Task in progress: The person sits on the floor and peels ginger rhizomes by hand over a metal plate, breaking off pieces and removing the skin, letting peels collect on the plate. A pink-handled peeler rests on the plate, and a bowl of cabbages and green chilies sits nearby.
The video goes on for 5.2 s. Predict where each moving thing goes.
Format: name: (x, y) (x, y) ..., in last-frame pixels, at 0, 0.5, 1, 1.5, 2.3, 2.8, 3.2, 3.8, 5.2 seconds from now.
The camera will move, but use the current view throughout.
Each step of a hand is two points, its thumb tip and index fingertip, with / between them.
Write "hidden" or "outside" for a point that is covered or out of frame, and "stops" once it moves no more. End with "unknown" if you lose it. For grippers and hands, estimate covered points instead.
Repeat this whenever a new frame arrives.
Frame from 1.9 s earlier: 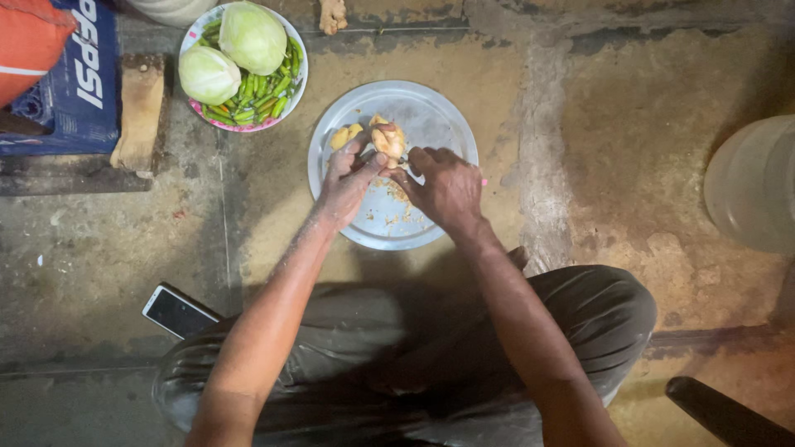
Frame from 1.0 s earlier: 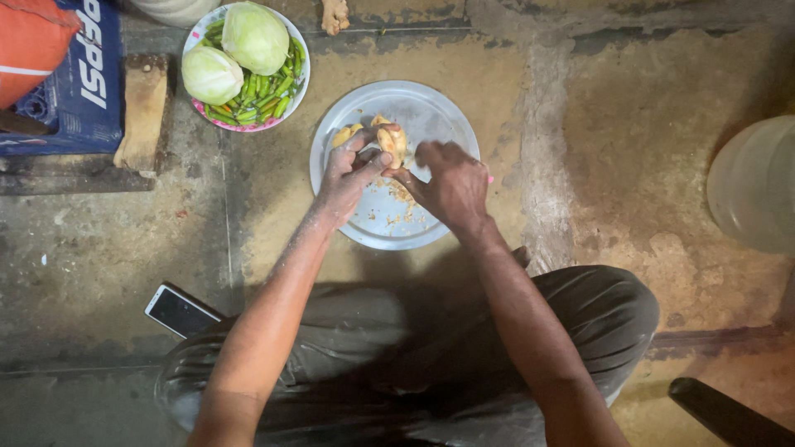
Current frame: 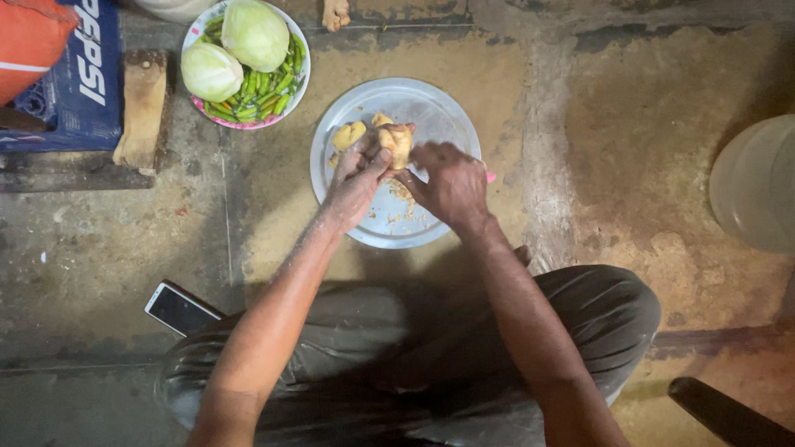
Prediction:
knobby ginger piece: (395, 144) (395, 144) (395, 142) (391, 137) (392, 136) (398, 142) (394, 140) (392, 146) (370, 130)
left hand: (387, 150)/(398, 129) (380, 147)/(394, 129) (384, 148)/(388, 131) (377, 147)/(381, 124) (374, 146)/(380, 125) (376, 144)/(390, 130) (385, 149)/(384, 129) (381, 148)/(390, 131) (369, 142)/(368, 113)
right hand: (398, 174)/(415, 162) (396, 175)/(419, 155) (397, 173)/(411, 165) (403, 170)/(416, 161) (400, 169)/(417, 161) (405, 175)/(424, 156) (402, 173)/(418, 161) (403, 177)/(419, 156) (422, 177)/(428, 151)

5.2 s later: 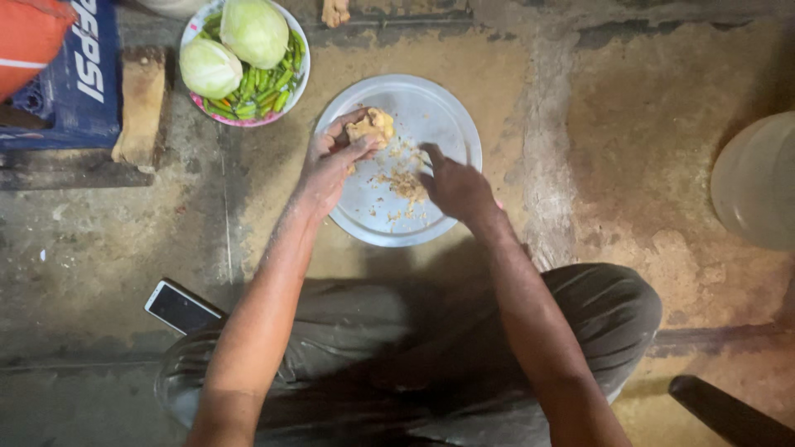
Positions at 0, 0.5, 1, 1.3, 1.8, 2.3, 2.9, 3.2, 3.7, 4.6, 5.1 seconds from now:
knobby ginger piece: (370, 128) (389, 138) (393, 139) (393, 138) (393, 135) (393, 136) (394, 144) (394, 145) (392, 147) (387, 143) (392, 147)
pink-handled peeler: (422, 158) (420, 132) (414, 128) (415, 133) (417, 155) hidden hidden hidden hidden (411, 147) (411, 146)
left hand: (369, 139)/(367, 110) (382, 147)/(390, 122) (391, 153)/(396, 120) (391, 152)/(394, 121) (388, 151)/(390, 121) (390, 151)/(391, 125) (393, 157)/(395, 127) (391, 158)/(393, 130) (385, 154)/(387, 134) (380, 163)/(386, 116) (390, 175)/(395, 124)
right hand: (422, 175)/(428, 148) (395, 169)/(424, 130) (384, 168)/(418, 122) (389, 164)/(421, 135) (393, 162)/(433, 163) (394, 166)/(426, 154) (388, 170)/(416, 156) (391, 173)/(422, 148) (389, 171)/(411, 152) (395, 165)/(412, 146) (397, 175)/(417, 153)

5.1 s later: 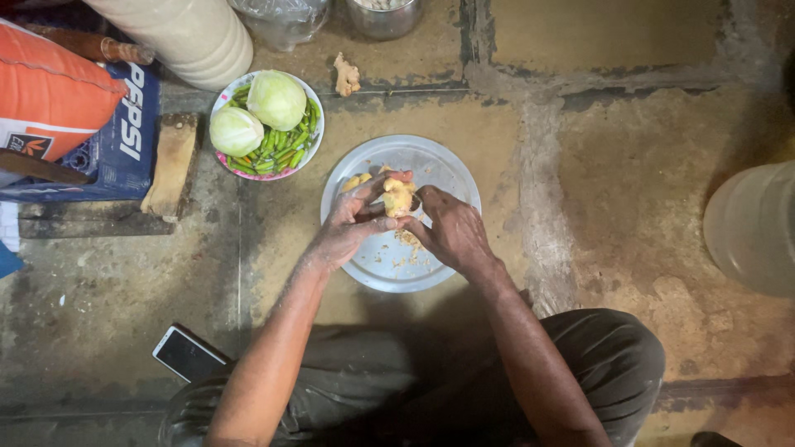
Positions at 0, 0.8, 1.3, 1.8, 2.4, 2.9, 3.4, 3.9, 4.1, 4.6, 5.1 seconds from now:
knobby ginger piece: (397, 197) (400, 196) (398, 195) (396, 196) (396, 213) (393, 204) (399, 212) stops
pink-handled peeler: (416, 196) (419, 198) (415, 206) (416, 216) (416, 215) hidden hidden hidden hidden hidden hidden
left hand: (396, 224)/(400, 177) (398, 220)/(400, 171) (394, 210)/(396, 177) (396, 206)/(399, 178) (396, 193)/(404, 184) (397, 214)/(413, 196) (392, 201)/(412, 186) (390, 197)/(407, 192) (395, 206)/(409, 180) (401, 234)/(410, 182) (399, 219)/(410, 178)
right hand: (402, 223)/(422, 202) (406, 221)/(426, 203) (400, 224)/(417, 210) (403, 223)/(422, 219) (396, 235)/(417, 212) (403, 220)/(419, 211) (394, 244)/(417, 211) (396, 245)/(419, 224) (395, 236)/(422, 210) (395, 240)/(422, 200) (395, 244)/(428, 206)

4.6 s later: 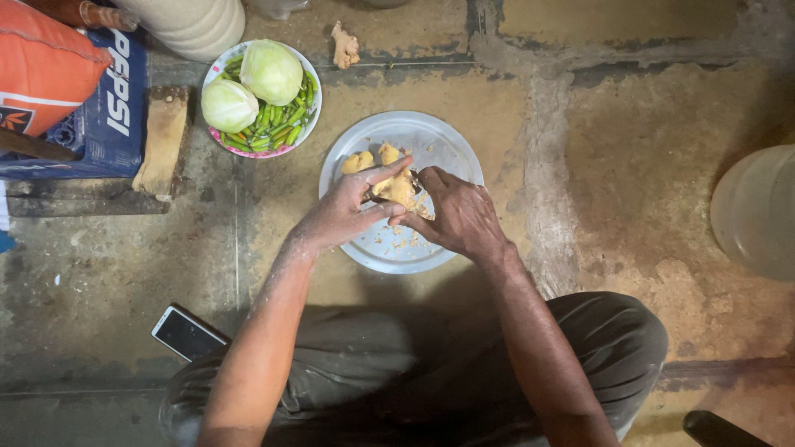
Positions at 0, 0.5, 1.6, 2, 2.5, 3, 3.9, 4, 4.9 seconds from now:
left hand: (401, 214)/(411, 161) (399, 199)/(411, 157) (384, 192)/(398, 157) (398, 185)/(406, 160) (395, 194)/(412, 170) (395, 195)/(414, 174) (390, 196)/(409, 174) (391, 194)/(412, 174) (395, 174)/(394, 156)
right hand: (395, 221)/(423, 179) (395, 225)/(429, 186) (391, 214)/(415, 202) (392, 215)/(419, 196) (395, 225)/(428, 201) (397, 229)/(420, 196) (397, 227)/(426, 215) (397, 231)/(418, 198) (399, 203)/(424, 186)

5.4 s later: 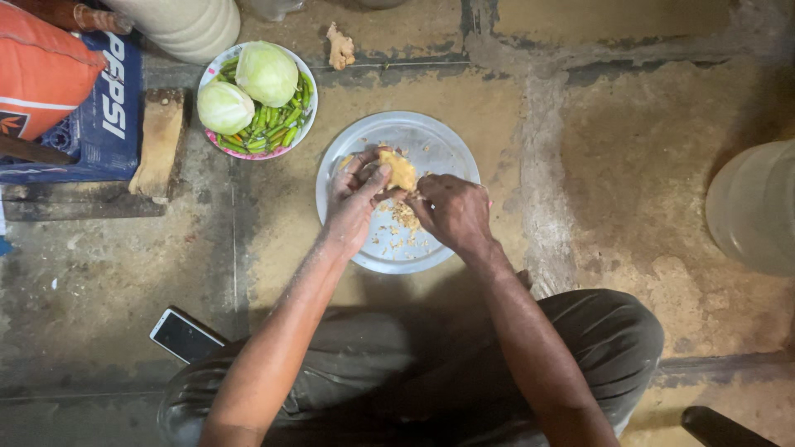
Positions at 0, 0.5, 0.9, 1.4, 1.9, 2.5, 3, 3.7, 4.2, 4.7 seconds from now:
pink-handled peeler: (419, 195) (425, 176) (434, 169) (418, 185) (418, 179) (421, 176) (424, 174) (424, 174) (424, 174) hidden
left hand: (384, 172)/(385, 153) (385, 175)/(393, 157) (390, 177)/(381, 149) (379, 172)/(403, 156) (381, 184)/(387, 143) (392, 186)/(389, 143) (389, 182)/(393, 148) (391, 186)/(392, 143) (389, 185)/(397, 151) (394, 193)/(406, 167)
right hand: (402, 196)/(421, 190) (406, 194)/(430, 191) (416, 176)/(434, 184) (407, 204)/(417, 186) (392, 203)/(418, 181) (400, 196)/(422, 195) (402, 193)/(424, 172) (399, 199)/(428, 195) (401, 201)/(428, 185) (390, 215)/(423, 185)

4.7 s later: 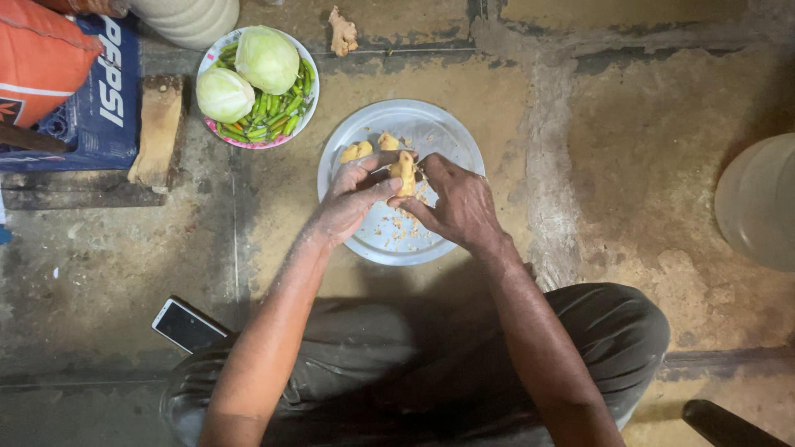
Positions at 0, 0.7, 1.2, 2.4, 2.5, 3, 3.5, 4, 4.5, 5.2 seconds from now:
knobby ginger piece: (404, 174) (401, 172) (405, 178) (402, 168) (402, 166) (403, 156) (403, 176) (409, 165) (409, 165) hidden
long branched ginger piece: (355, 151) (355, 151) (355, 151) (355, 151) (355, 151) (355, 151) (355, 151) (356, 157) (372, 157) (402, 162)
pink-handled peeler: hidden hidden hidden (422, 184) (423, 185) (429, 160) (437, 163) (432, 153) (425, 165) (420, 160)
left hand: (397, 183)/(409, 158) (399, 182)/(407, 154) (397, 186)/(414, 159) (395, 178)/(403, 153) (395, 178)/(399, 151) (392, 174)/(390, 136) (394, 172)/(400, 165) (378, 178)/(355, 153) (366, 166)/(375, 143) (384, 162)/(405, 160)
right hand: (393, 205)/(426, 175) (400, 203)/(426, 180) (395, 208)/(422, 164) (400, 200)/(423, 185) (402, 199)/(425, 189) (415, 169)/(427, 162) (437, 166)/(439, 152) (445, 170)/(442, 155) (429, 170)/(430, 168) (392, 199)/(424, 159)

